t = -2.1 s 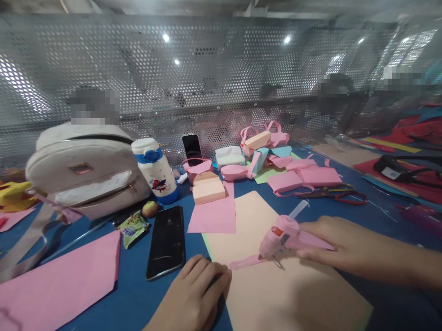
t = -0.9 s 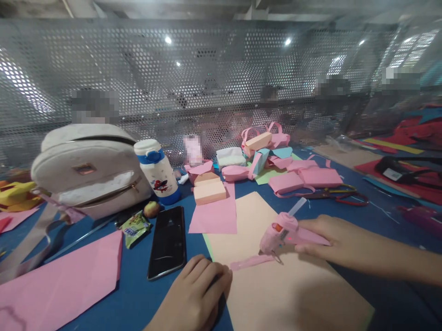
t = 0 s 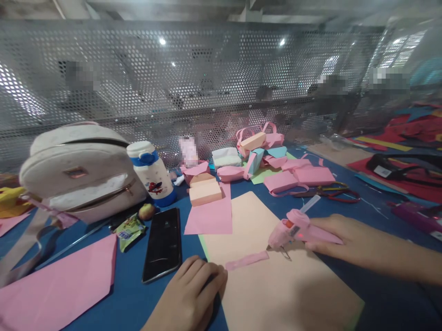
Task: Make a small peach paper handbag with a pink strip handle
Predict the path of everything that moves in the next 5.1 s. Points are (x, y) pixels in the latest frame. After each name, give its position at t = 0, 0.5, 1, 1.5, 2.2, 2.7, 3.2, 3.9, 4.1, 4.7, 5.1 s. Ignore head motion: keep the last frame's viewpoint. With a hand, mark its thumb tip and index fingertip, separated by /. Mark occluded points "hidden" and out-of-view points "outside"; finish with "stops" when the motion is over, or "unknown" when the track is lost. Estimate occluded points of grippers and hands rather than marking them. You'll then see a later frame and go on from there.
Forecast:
pink hot glue gun: (293, 229) (294, 230) (295, 239) (314, 212) (365, 213) (367, 215) (387, 226) stops
pink paper strip: (247, 260) (247, 260) (247, 260) (247, 260) (247, 264) (247, 266) (248, 266) (252, 268) (252, 266) stops
left hand: (211, 284)/(232, 272) (212, 284)/(231, 273) (212, 286)/(231, 273) (214, 285)/(232, 272) (217, 276)/(219, 277) (217, 272)/(217, 272) (219, 274)/(221, 268) (225, 276)/(230, 271) (227, 273)/(230, 269) stops
right hand: (301, 242)/(295, 235) (304, 245)/(296, 237) (307, 253)/(301, 248) (317, 219)/(317, 236) (371, 223)/(363, 223) (401, 237)/(385, 222) (421, 277)/(390, 268) (283, 264)/(281, 265) (281, 261)/(278, 263) (273, 254)/(273, 253) (271, 254)/(272, 253)

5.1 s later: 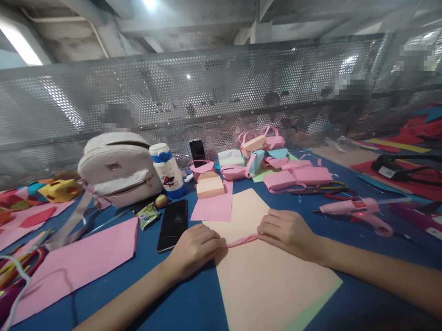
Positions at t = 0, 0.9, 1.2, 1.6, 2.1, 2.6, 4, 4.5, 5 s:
pink paper strip: (242, 241) (249, 246) (258, 247) (254, 236) (240, 216) (234, 214) stops
peach paper handbag: (210, 186) (214, 185) (215, 186) (216, 191) (225, 210) (226, 214) stops
left hand: (221, 244)/(226, 245) (215, 184)/(215, 177) (221, 183)/(222, 177) (219, 186)/(218, 183) (235, 206)/(237, 201) (234, 203)/(232, 205) (235, 204)/(234, 204) (234, 202)/(233, 202) (232, 198)/(231, 200)
right hand: (258, 233)/(261, 235) (263, 228)/(266, 233) (271, 227)/(274, 231) (268, 215)/(274, 220) (252, 192)/(249, 197) (243, 198)/(238, 196) (241, 196)/(237, 191) (242, 194)/(237, 191) (240, 189)/(236, 190)

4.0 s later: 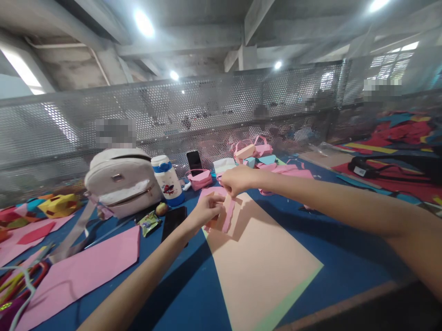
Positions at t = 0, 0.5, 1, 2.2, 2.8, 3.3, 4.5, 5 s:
peach paper handbag: (224, 215) (223, 215) (224, 215) (226, 209) (226, 209) (226, 209) (227, 204) (228, 205)
left hand: (230, 205)/(229, 205) (229, 203)/(228, 203) (227, 200)/(226, 202) (228, 204)/(229, 197) (228, 205)/(229, 198) (226, 210)/(230, 199) (233, 209)/(237, 207) (237, 213)/(240, 215)
right hand: (235, 197)/(231, 194) (235, 196)/(231, 193) (233, 192)/(230, 193) (241, 224)/(225, 212) (241, 227)/(226, 214) (240, 233)/(228, 225) (243, 207)/(238, 193) (241, 208)/(239, 203)

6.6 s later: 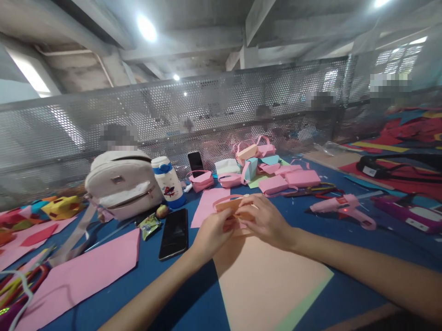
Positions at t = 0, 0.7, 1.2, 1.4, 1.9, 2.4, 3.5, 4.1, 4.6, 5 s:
left hand: (232, 224)/(238, 222) (230, 227)/(234, 230) (231, 220)/(232, 226) (229, 220)/(228, 228) (235, 221)/(232, 229) (229, 221)/(230, 228) (224, 222)/(228, 225) (219, 222)/(228, 226) stops
right hand: (241, 218)/(237, 215) (239, 224)/(242, 220) (244, 216)/(246, 219) (245, 216)/(248, 219) (238, 223)/(242, 221) (244, 220)/(246, 219) stops

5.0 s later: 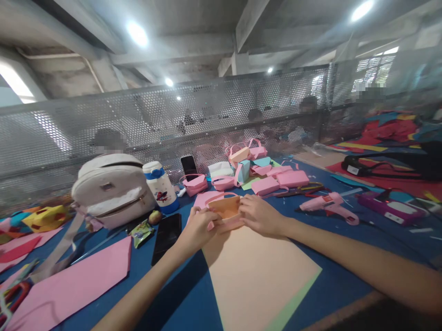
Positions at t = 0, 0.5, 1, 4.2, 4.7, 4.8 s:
left hand: (212, 225)/(221, 229) (210, 228)/(220, 230) (222, 225)/(220, 233) (268, 316)/(293, 313) (229, 223)/(222, 231) (233, 222)/(222, 233)
right hand: (240, 217)/(243, 220) (241, 215)/(242, 219) (239, 218)/(241, 219) (242, 212)/(243, 216) (236, 219)/(238, 220) (233, 223)/(235, 222)

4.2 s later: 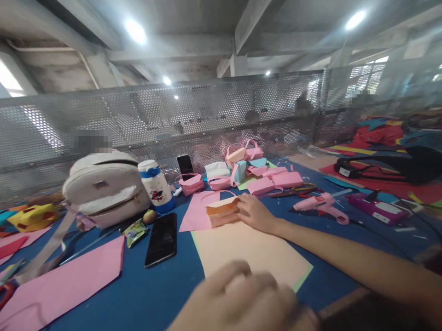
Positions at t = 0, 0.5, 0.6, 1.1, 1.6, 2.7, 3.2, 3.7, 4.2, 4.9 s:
left hand: (260, 311)/(284, 308) (225, 223)/(217, 230) (228, 222)/(217, 233) (224, 222)/(217, 233) (224, 221)/(218, 232) (214, 220)/(219, 223) (211, 222)/(219, 221) (211, 221)/(218, 223) (212, 221)/(222, 217) (201, 214)/(208, 212)
right hand: (238, 212)/(238, 216) (231, 219)/(233, 219) (228, 222)/(230, 222) (226, 221)/(230, 221) (229, 219)/(233, 221) (236, 212)/(236, 213) (238, 210)/(237, 213) (239, 207)/(239, 214) (239, 209)/(238, 214) (241, 199)/(241, 206)

